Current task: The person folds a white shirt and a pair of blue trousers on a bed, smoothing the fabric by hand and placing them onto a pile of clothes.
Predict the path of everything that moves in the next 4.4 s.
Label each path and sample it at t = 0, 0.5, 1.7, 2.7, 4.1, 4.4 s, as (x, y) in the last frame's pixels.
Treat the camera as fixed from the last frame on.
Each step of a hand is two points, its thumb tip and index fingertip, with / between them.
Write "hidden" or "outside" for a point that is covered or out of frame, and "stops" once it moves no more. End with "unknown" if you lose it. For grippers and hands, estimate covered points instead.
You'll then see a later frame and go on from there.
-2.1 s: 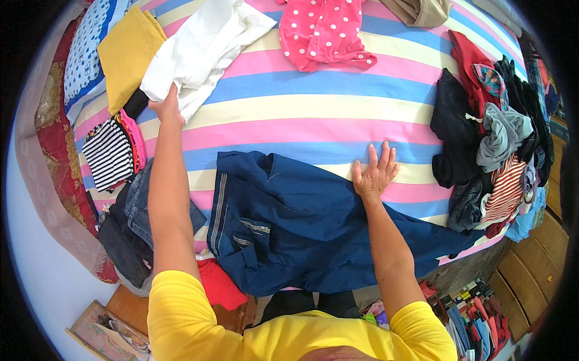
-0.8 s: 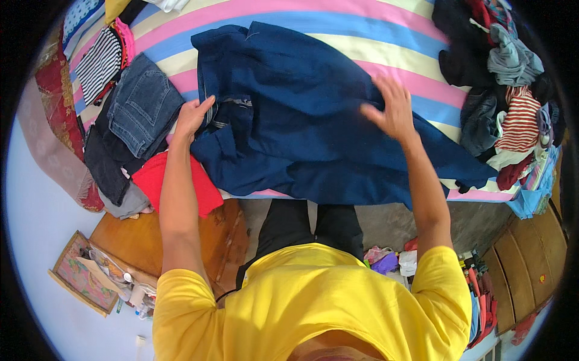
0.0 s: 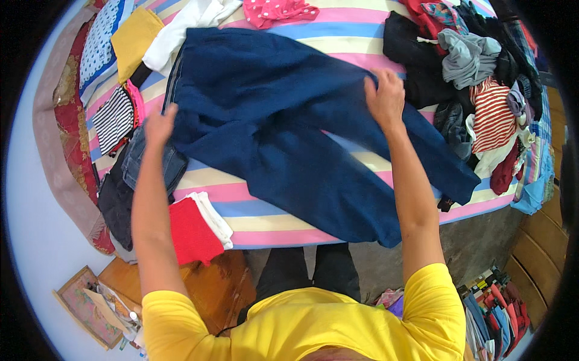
navy blue trousers: (276, 113) (287, 116) (288, 161) (295, 150) (337, 163) (337, 163)
heap of mixed clothes: (475, 90) (475, 90) (475, 90) (475, 90) (479, 97) (484, 106)
left hand: (172, 106)/(156, 101) (187, 124)/(161, 111) (197, 126)/(185, 127) (151, 115)/(141, 112) (347, 127)/(343, 100) (344, 126)/(340, 101)
right hand: (367, 83)/(373, 72) (387, 211)/(407, 196) (457, 169)/(443, 175) (426, 216)/(430, 216) (461, 66)/(465, 68) (457, 73)/(464, 71)

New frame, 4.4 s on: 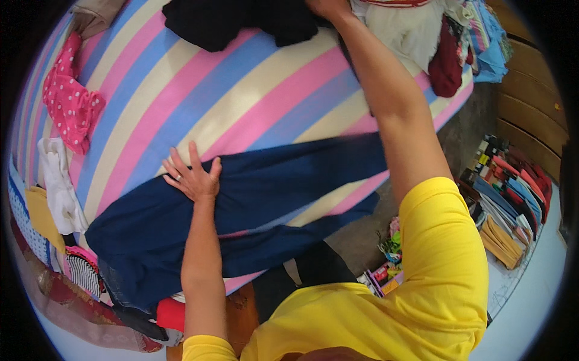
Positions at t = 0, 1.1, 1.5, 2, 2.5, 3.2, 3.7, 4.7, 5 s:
navy blue trousers: (235, 199) (228, 194) (237, 201) (234, 201) (218, 180) (211, 202) (198, 207) (198, 207) (204, 195)
heap of mixed clothes: (362, 18) (451, 189) stops
left hand: (217, 157)/(192, 142) (222, 214)/(214, 214) (174, 204)/(163, 191) (146, 200)/(143, 195) (145, 160)/(133, 143) (178, 178)/(167, 164) (114, 190)/(103, 180) (138, 279)/(125, 284) (134, 278)/(128, 273)
right hand: outside (381, 162)/(374, 167) (403, 170)/(398, 169) (402, 175)/(397, 161) (374, 84)/(388, 75) (405, 76)/(418, 72) (243, 151)/(232, 129) (255, 148)/(249, 128) (348, 210)/(347, 197)

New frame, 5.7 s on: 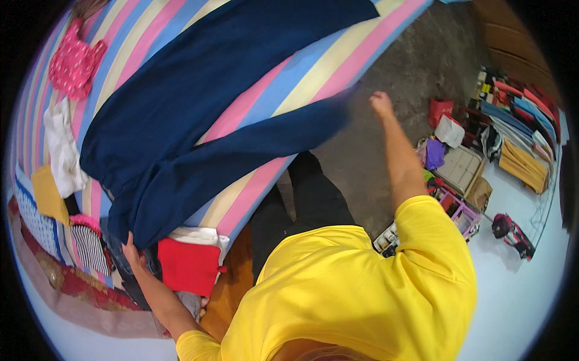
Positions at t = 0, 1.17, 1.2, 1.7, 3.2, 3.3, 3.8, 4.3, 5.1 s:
navy blue trousers: (190, 117) (200, 111) (201, 111) (192, 118) (189, 125) (190, 126) (203, 108) (228, 101) (196, 119)
left hand: (130, 230)/(125, 229) (118, 230)/(122, 230) (118, 230)/(122, 229) (111, 229)/(116, 229) (127, 246)/(121, 240) (127, 243)/(122, 238) (96, 209)/(99, 207) (113, 211)/(113, 219) (128, 214)/(108, 206)
right hand: (370, 97)/(372, 94) (362, 91)/(364, 97) (358, 92)/(357, 99) (396, 73)/(403, 74) (419, 118)/(417, 117) (412, 126)/(409, 126) (379, 36)/(384, 36) (359, 45)/(373, 40) (431, 43)/(430, 37)

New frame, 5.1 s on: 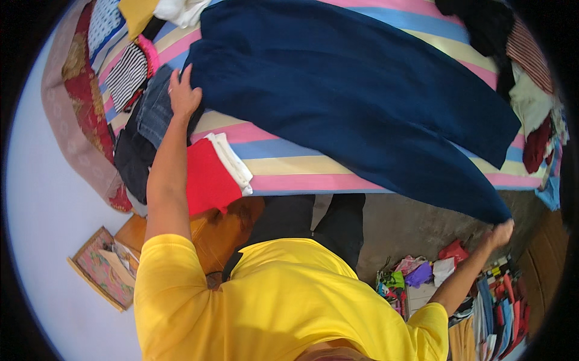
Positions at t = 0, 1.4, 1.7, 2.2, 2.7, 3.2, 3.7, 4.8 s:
navy blue trousers: (335, 90) (314, 127) (355, 145) (347, 92) (388, 96) (385, 91) (361, 94) (397, 71)
left hand: (195, 87)/(187, 63) (209, 158)/(214, 153) (214, 167)/(222, 158) (245, 149)/(247, 140) (256, 33)/(264, 17) (220, 29)/(218, 25) (234, 18)/(232, 0) (437, 89)/(433, 67)
right hand: (505, 219)/(508, 215) (458, 267)/(461, 264) (502, 261)/(505, 259) (477, 177)/(482, 171) (500, 148)/(499, 156) (499, 144)/(498, 146) (499, 82)/(509, 91) unknown

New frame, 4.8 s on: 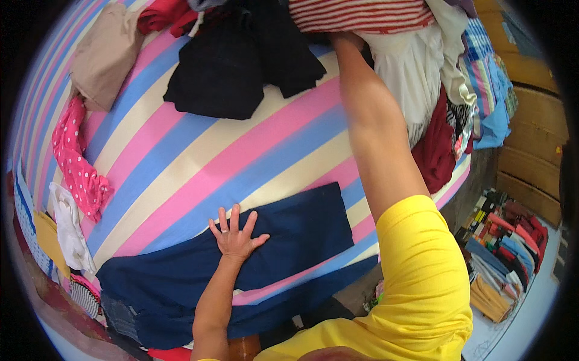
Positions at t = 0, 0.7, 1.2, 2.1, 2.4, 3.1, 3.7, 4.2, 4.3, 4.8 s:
navy blue trousers: (217, 266) (239, 266) (220, 247) (216, 244) (216, 244) (216, 244) (221, 222) (196, 225) (195, 230) (199, 242)
heap of mixed clothes: (339, 36) (240, 179) stops
left hand: (269, 234)/(253, 214) (263, 225)/(247, 202) (196, 210)/(175, 206) (204, 231)/(188, 216) (194, 236)/(179, 220) (151, 256)/(135, 249) (134, 274)/(126, 263) (171, 317)/(178, 314) (170, 318)/(175, 314) (146, 326)/(147, 320)
right hand: (325, 19)/(336, 9) (319, 197)/(333, 191) (398, 142)/(401, 137) (348, 159)/(354, 143) (228, 222)/(216, 201) (217, 227)/(204, 208) (346, 275)/(340, 272) (351, 292)/(348, 282) (359, 297)/(357, 287) (417, 276)/(416, 270)

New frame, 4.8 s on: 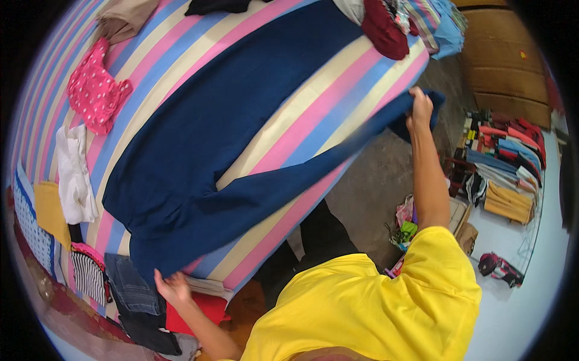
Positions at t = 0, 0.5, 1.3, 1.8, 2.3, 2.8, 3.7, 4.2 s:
navy blue trousers: (208, 153) (226, 121) (233, 118) (259, 155) (267, 151) (265, 149) (264, 146) (258, 168)
left hand: (154, 269)/(156, 263) (141, 213)/(140, 217) (157, 209)/(162, 206) (178, 259)/(183, 257) (198, 185)/(184, 178) (202, 182)/(196, 180) (200, 168)/(195, 168) (205, 190)/(191, 183)
right hand: (411, 88)/(409, 89) (343, 35)/(350, 39) (339, 34)/(343, 34) (363, 76)/(363, 73) (366, 87)/(366, 89) (355, 77)/(357, 71) (362, 77)/(367, 75) (321, 74)/(320, 56)

